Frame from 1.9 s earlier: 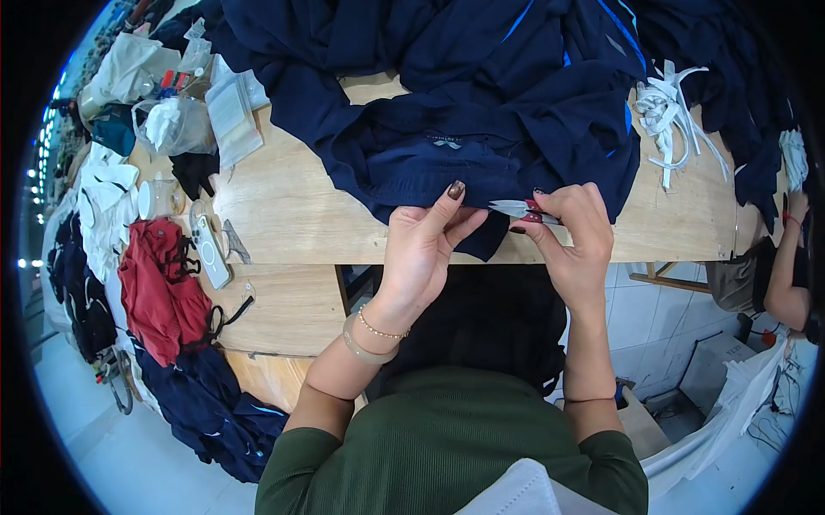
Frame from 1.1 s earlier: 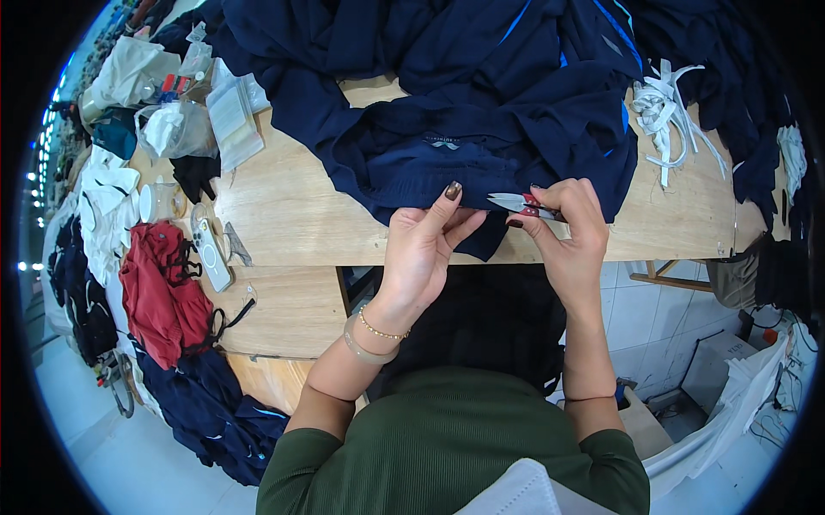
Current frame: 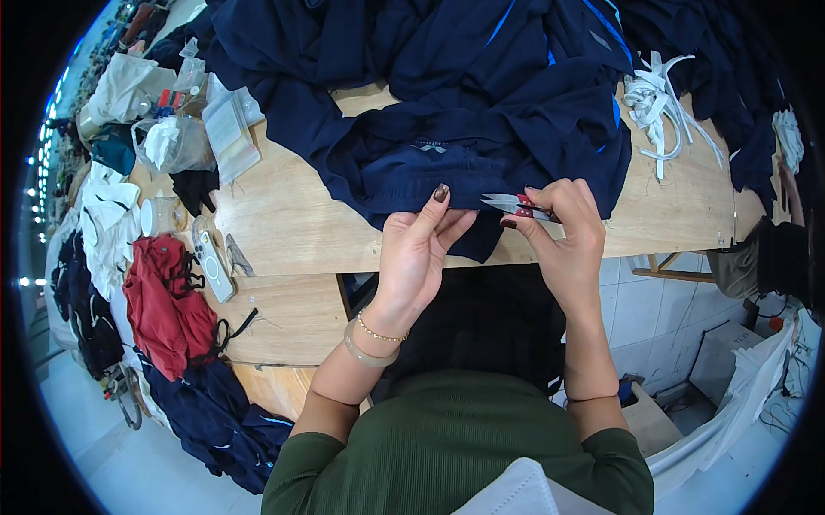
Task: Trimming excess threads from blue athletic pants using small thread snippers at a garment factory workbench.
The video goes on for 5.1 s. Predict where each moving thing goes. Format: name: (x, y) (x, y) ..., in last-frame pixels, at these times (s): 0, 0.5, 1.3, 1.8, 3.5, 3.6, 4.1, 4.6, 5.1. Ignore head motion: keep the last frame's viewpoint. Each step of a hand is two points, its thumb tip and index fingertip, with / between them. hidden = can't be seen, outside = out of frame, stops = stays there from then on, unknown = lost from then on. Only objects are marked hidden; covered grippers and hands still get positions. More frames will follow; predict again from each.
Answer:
red-handled thread snippers: (521, 206) (520, 208) (515, 204) (525, 209) (531, 165) (530, 164) (530, 159) (533, 162) (528, 168)
left hand: (437, 190)/(455, 203) (437, 191)/(453, 203) (438, 189)/(456, 203) (438, 189)/(457, 204) (458, 150)/(456, 146) (465, 154)/(463, 150) (456, 158)/(452, 152) (426, 159)/(423, 156) (479, 163)/(474, 151)
right hand: (511, 218)/(533, 200) (512, 218)/(532, 203) (504, 215)/(525, 197) (514, 219)/(535, 202) (531, 164)/(524, 162) (530, 164)/(523, 162) (532, 161)/(522, 158) (536, 161)/(520, 163) (526, 168)/(523, 161)

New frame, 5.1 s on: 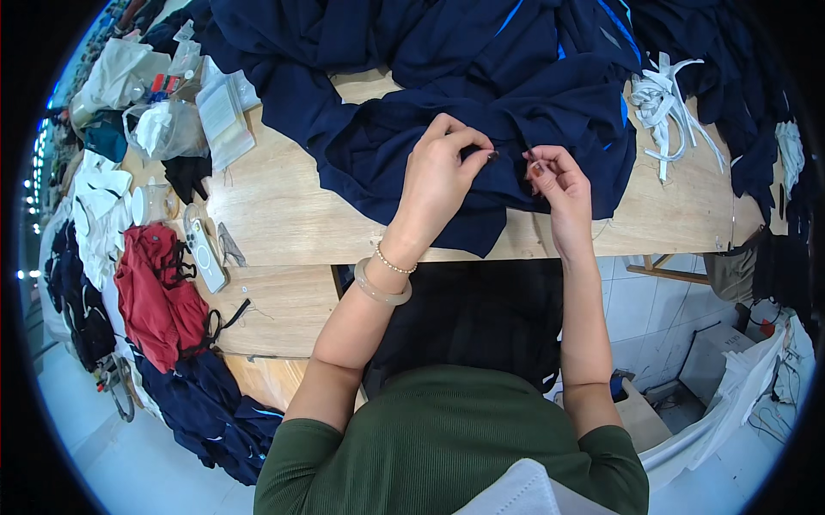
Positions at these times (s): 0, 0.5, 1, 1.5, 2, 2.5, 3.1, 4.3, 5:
red-handled thread snippers: (532, 162) (524, 156) (527, 161) (531, 163) (523, 154) (509, 153) (526, 164) (517, 152) (519, 150)
left hand: (483, 155)/(478, 142) (462, 140)/(468, 140) (482, 146)/(477, 125) (479, 144)/(471, 143) (474, 140)/(469, 140) (476, 141)/(469, 141) (470, 164)/(465, 153) (470, 161)/(464, 156) (474, 174)/(470, 158)
right hand: (531, 162)/(528, 155) (525, 164)/(536, 151) (528, 173)/(538, 158) (529, 175)/(541, 158) (524, 164)/(537, 155) (510, 162)/(521, 153) (526, 168)/(523, 156) (519, 151)/(513, 147) (521, 153)/(515, 147)

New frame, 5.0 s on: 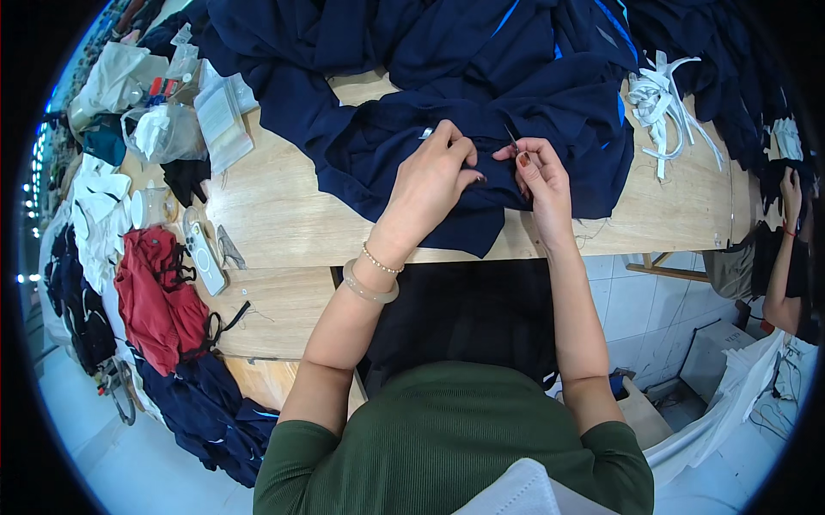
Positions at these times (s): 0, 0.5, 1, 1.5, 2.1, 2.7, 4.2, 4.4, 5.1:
red-handled thread snippers: (518, 151) (521, 152) (516, 153) (511, 153) (506, 153) (513, 150) (528, 174) (526, 173) (500, 148)
left hand: (473, 174)/(469, 159) (418, 132)/(418, 124) (469, 148)/(465, 147) (467, 141)/(462, 141) (467, 141)/(462, 141) (468, 135)/(462, 135) (463, 174)/(456, 162) (458, 161)/(458, 157) (457, 141)/(453, 137)
right hand: (520, 153)/(514, 147) (522, 154)/(515, 149) (521, 155)/(518, 148) (512, 159)/(522, 153) (506, 159)/(516, 152) (513, 155)/(522, 147) (520, 178)/(522, 164) (519, 177)/(521, 163) (505, 156)/(512, 147)

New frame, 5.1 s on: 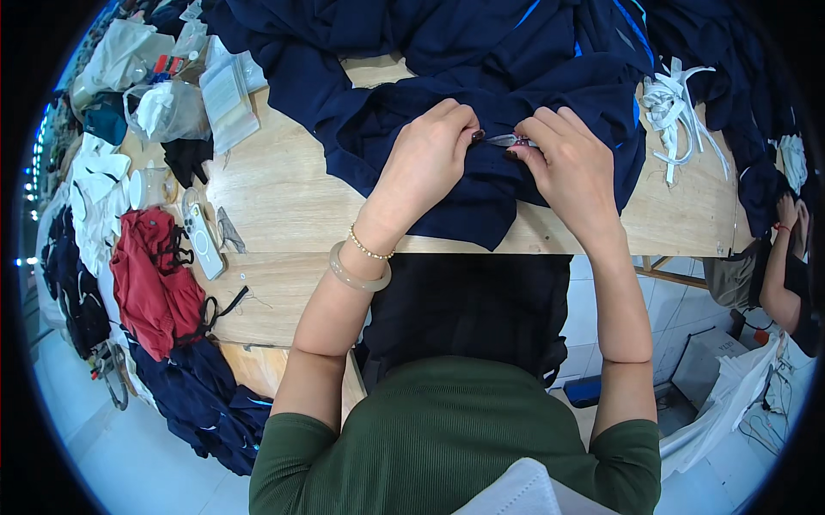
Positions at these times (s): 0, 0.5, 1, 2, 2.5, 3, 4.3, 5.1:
red-handled thread snippers: (516, 140) (511, 139) (512, 143) (580, 160) (652, 166) (670, 172) (617, 177) (625, 177)
left hand: (472, 131)/(468, 126) (474, 127)/(472, 124) (474, 125)/(473, 124) (351, 129)/(338, 130) (285, 153)/(295, 144) (264, 145)/(270, 129) (463, 150)/(463, 142) (464, 131)/(469, 129)
right hand: (520, 149)/(529, 140) (517, 146)/(525, 139) (517, 149)/(527, 141) (577, 154)/(590, 128) (655, 145)/(649, 131) (675, 151)/(672, 138) (612, 158)/(603, 146) (623, 160)/(610, 150)

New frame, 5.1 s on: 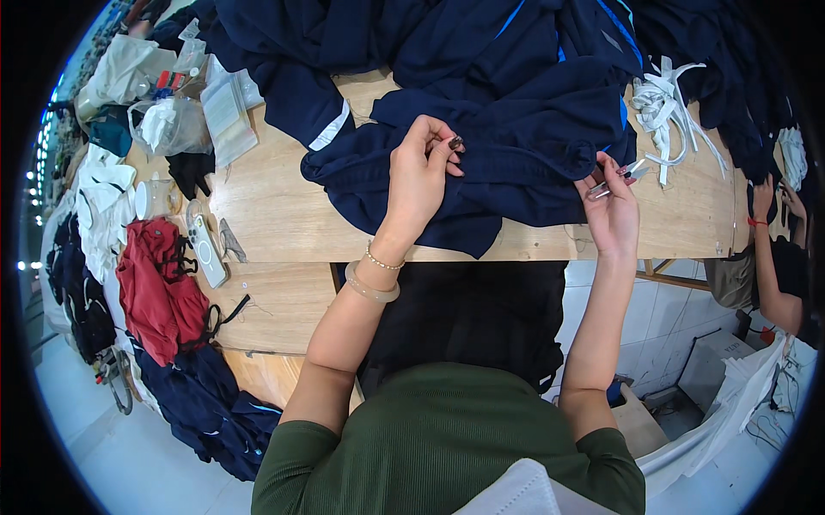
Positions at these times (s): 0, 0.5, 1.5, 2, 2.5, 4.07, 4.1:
navy blue athletic pants: (492, 139) (492, 141) (492, 139) (490, 138) (489, 137) (511, 144) (511, 145)
red-handled thread snippers: (615, 180) (611, 199) (484, 176) (669, 199) (580, 186) (564, 203) (563, 202)
left hand: (451, 142)/(455, 140) (464, 153)/(465, 147) (453, 142)/(452, 145) (259, 175)/(281, 177) (323, 187)/(318, 174) (493, 170)/(494, 166) (493, 171)/(494, 167)
right hand: (612, 163)/(599, 154) (620, 181)/(617, 176) (491, 186)/(505, 189) (653, 174)/(643, 182) (567, 196)/(572, 163) (564, 209)/(552, 205) (563, 208)/(551, 204)

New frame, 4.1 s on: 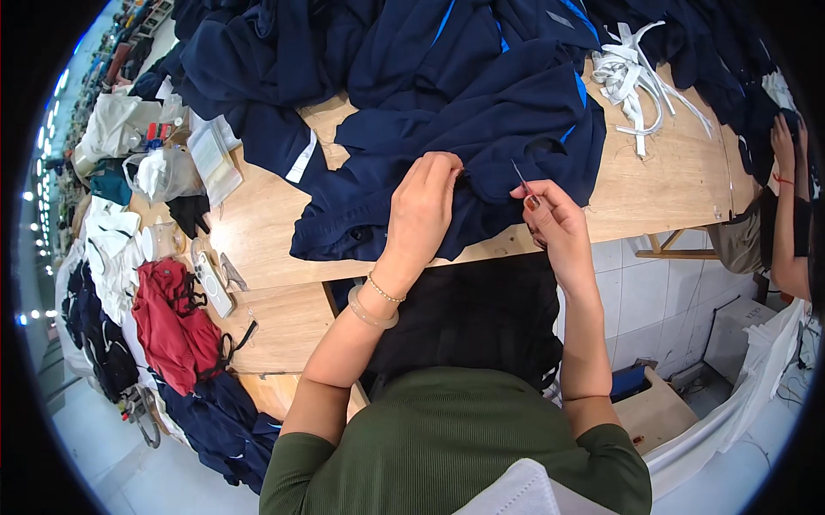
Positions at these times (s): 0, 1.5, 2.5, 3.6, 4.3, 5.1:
red-handled thread snippers: (527, 192) (502, 192) (492, 186) (571, 188) (550, 190) (548, 211)
left hand: (453, 173)/(452, 170) (457, 165)/(457, 163) (450, 161)/(452, 158) (498, 202)/(497, 215) (481, 233)/(486, 248) (487, 216)/(494, 220)
right hand: (528, 198)/(517, 196) (496, 201)/(507, 189) (487, 191)/(499, 183) (581, 190)/(557, 189) (555, 193)/(540, 194) (551, 214)/(538, 214)

